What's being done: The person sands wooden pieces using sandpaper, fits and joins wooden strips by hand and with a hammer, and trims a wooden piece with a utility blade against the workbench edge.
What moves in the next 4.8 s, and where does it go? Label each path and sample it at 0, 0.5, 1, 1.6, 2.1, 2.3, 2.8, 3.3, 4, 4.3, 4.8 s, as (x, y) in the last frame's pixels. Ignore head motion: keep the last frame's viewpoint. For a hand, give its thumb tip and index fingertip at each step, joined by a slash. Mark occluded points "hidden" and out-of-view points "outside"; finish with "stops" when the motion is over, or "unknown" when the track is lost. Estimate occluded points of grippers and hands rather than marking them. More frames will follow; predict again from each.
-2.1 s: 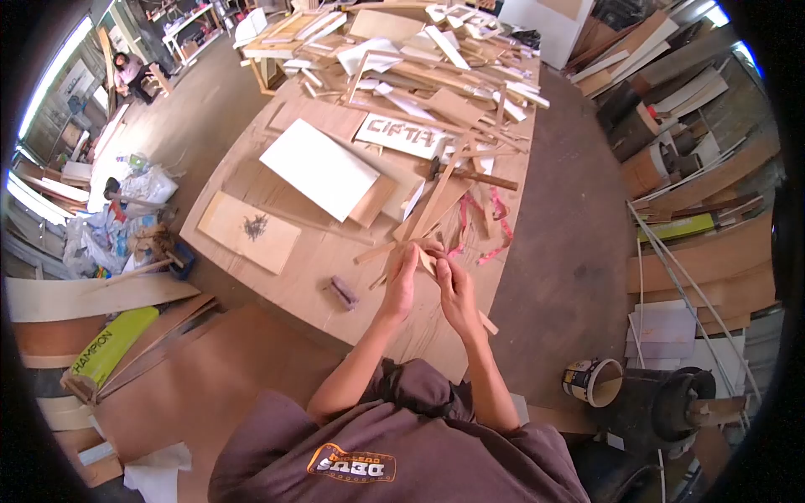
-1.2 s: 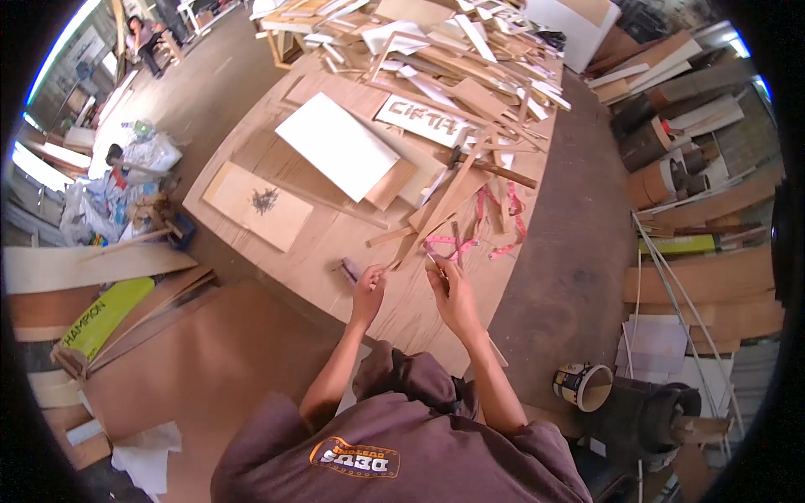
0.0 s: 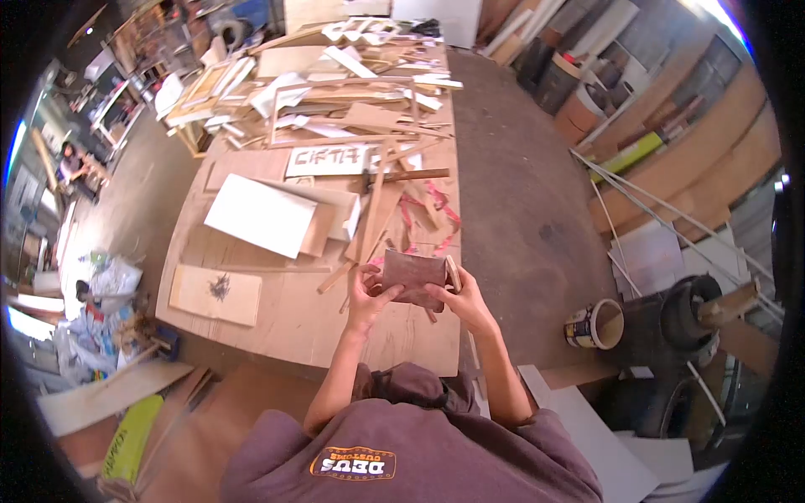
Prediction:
reddish-brown sandpaper sheet: (414, 278) (404, 289) (396, 277) (403, 277) (410, 274) (413, 277) (412, 286) (425, 280) stops
short mitred wooden strip: (460, 292) (464, 326) (448, 308) (458, 310) (478, 302) (472, 289) (476, 311) (460, 273) (494, 275) stops
left hand: (401, 288)/(382, 268) (400, 300)/(409, 276) (386, 291)/(381, 273) (388, 288)/(378, 277) (384, 283)/(373, 276) (384, 288)/(373, 281) (388, 301)/(374, 296) (420, 291)/(401, 274) (443, 283)/(444, 261) stops
right hand: (429, 285)/(435, 278) (441, 282)/(432, 286) (428, 269)/(426, 271) (438, 276)/(443, 278) (450, 273)/(456, 274) (446, 276)/(460, 276) (448, 277)/(450, 282) (448, 270)/(452, 263) (455, 263)/(461, 259) (457, 262)/(455, 258) (458, 273)/(453, 261)

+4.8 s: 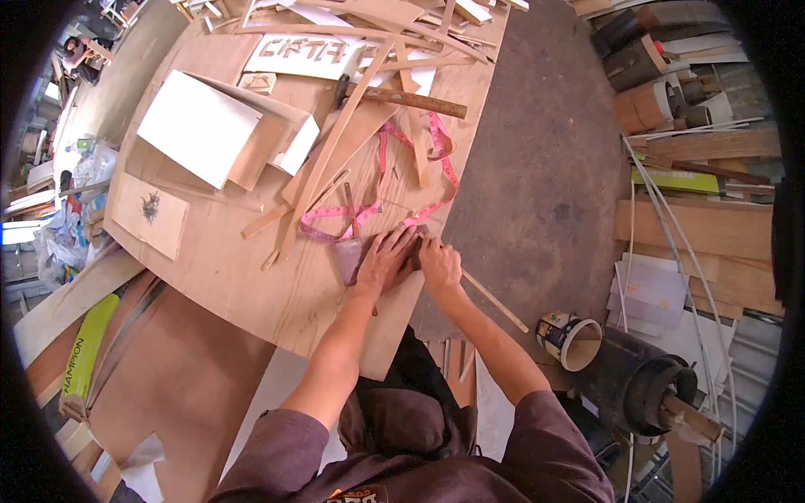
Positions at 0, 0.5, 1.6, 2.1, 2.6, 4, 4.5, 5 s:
short mitred wooden strip: (474, 282) (493, 263) (476, 285) (480, 281) (476, 290) (483, 283) (478, 300) (451, 267)
left hand: (410, 261)/(415, 233) (414, 267)/(417, 235) (425, 277)/(435, 241) (425, 276)/(435, 242) (425, 275)/(436, 241) (423, 279)/(437, 242) (423, 283)/(436, 241) (423, 281)/(440, 250)
right hand: (431, 256)/(431, 238) (442, 251)/(439, 239) (443, 266)/(441, 254) (445, 267)/(443, 252) (439, 275)/(437, 262) (445, 270)/(442, 256) (439, 282)/(436, 270) (453, 266)/(454, 257)

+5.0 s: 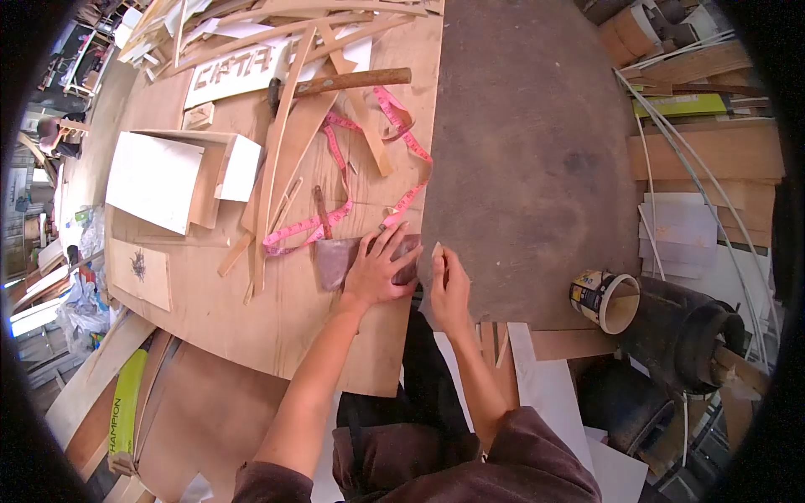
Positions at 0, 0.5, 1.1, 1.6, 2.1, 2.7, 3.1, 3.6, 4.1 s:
short mitred wooden strip: (439, 262) (442, 260) (478, 283) (474, 297) (475, 289) (478, 295) (476, 304) (476, 302) (479, 288)
right hand: (440, 260)/(441, 249) (442, 256)/(434, 245) (434, 266)/(427, 247) (429, 273)/(424, 253) (428, 272)/(424, 252) (429, 280)/(423, 260) (428, 288)/(420, 271) (427, 284)/(423, 265) (429, 269)/(424, 251)

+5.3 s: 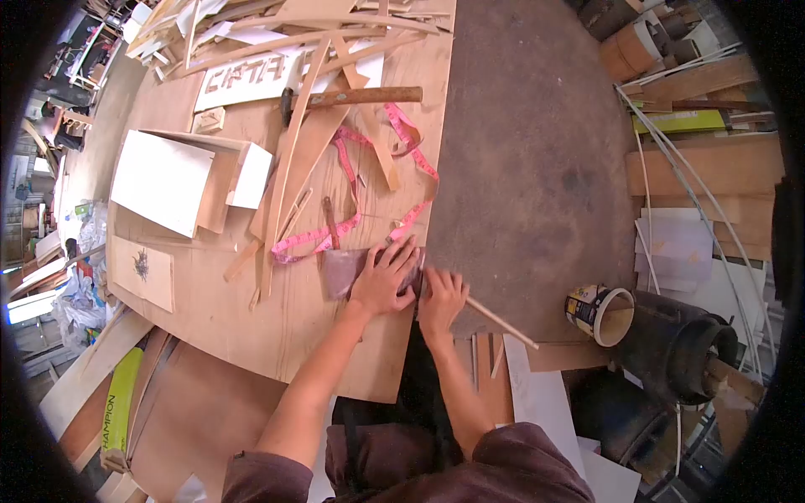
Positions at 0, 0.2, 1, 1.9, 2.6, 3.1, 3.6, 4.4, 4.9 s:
reddish-brown sandpaper sheet: (365, 273) (364, 272) (364, 272) (363, 272) (370, 275) hidden hidden hidden (534, 232)
short mitred wooden strip: (479, 308) (474, 316) (468, 307) (466, 312) (432, 305) (423, 385) (501, 422) (648, 355) (561, 301)
left hand: (409, 290)/(414, 250) (409, 289)/(414, 250) (405, 284)/(413, 252) (406, 279)/(415, 250) (370, 300)/(371, 275) (378, 330)/(377, 301) (499, 425)/(513, 385) (629, 311)/(626, 290) (510, 265)/(505, 261)
right hand: (433, 278)/(430, 265) (432, 282)/(429, 268) (428, 275)/(430, 260) (430, 277)/(429, 264) (438, 310)/(428, 283) (425, 391)/(431, 348) (518, 398)/(490, 373) (633, 331)/(637, 311) (537, 272)/(544, 266)

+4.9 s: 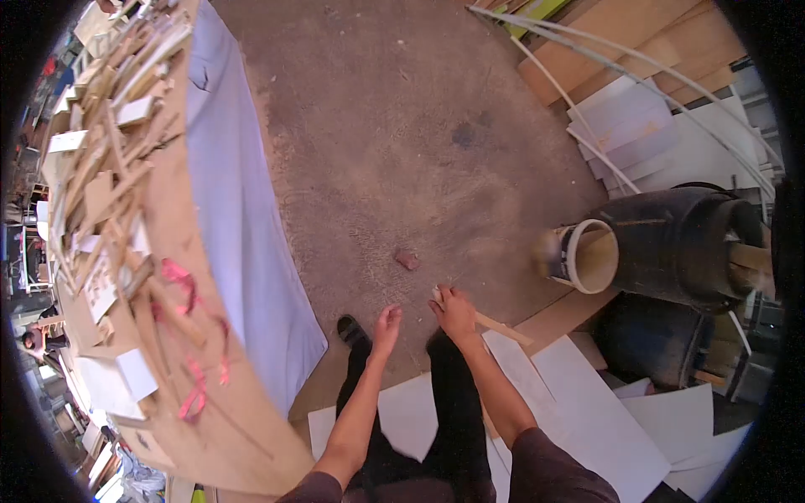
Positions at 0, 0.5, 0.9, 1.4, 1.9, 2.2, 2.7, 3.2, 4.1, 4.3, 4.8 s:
reddish-brown sandpaper sheet: (406, 259) (400, 253) (396, 247) (263, 285) (187, 383) (188, 398) stops
short mitred wooden strip: (483, 318) (435, 272) (433, 258) (346, 240) (130, 390) (112, 328) (102, 201) (61, 230) (60, 391) (69, 420) hidden
long mitred wooden strip: (139, 338) (139, 338) (139, 338) (139, 338) (139, 338) (139, 338) (139, 338) (111, 336) (125, 483) outside hidden
left hand: (400, 309)/(397, 303) (400, 254)/(389, 247) (390, 250)/(385, 246) (263, 308)/(231, 293) (186, 398)/(182, 399) (178, 406)/(173, 409) (118, 290)/(102, 291) (85, 301)/(80, 297) unknown
right hand: (432, 303)/(441, 289) (405, 261)/(410, 251) (406, 257)/(405, 248) (290, 286)/(258, 265) (133, 410)/(117, 398) (119, 365)/(105, 355) (95, 253)/(90, 245) (73, 293)/(66, 299) (93, 428)/(85, 431) (106, 456)/(97, 462) unknown

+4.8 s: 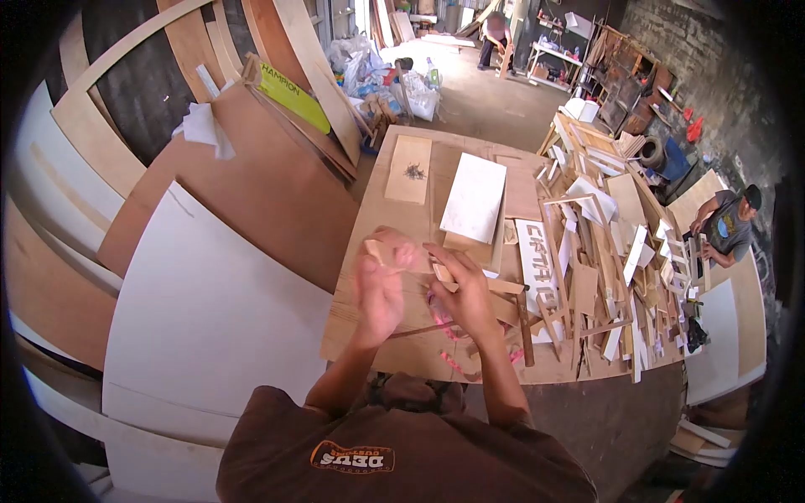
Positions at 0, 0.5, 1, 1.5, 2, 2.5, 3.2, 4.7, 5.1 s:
short mitred wooden strip: (455, 284) (482, 295) (483, 318) (476, 325) (466, 320) (463, 308) (441, 280) (468, 311) (417, 280)
long mitred wooden strip: (381, 258) (342, 306) (343, 327) (332, 348) (327, 355) (340, 340) (336, 333) (364, 331) (379, 250)
left hand: (364, 259)/(397, 232) (423, 268)/(430, 242) (416, 272)/(424, 246) (408, 285)/(412, 261) (397, 286)/(403, 256) (393, 277)/(397, 249) (362, 264)/(363, 242) (406, 255)/(409, 240) (390, 172)/(382, 149)
right hand: (437, 281)/(433, 245) (437, 271)/(450, 240) (427, 283)/(438, 262) (419, 289)/(424, 268) (407, 289)/(413, 266) (404, 278)/(409, 257) (388, 263)/(366, 244) (438, 286)/(442, 286) (383, 278)/(392, 271)

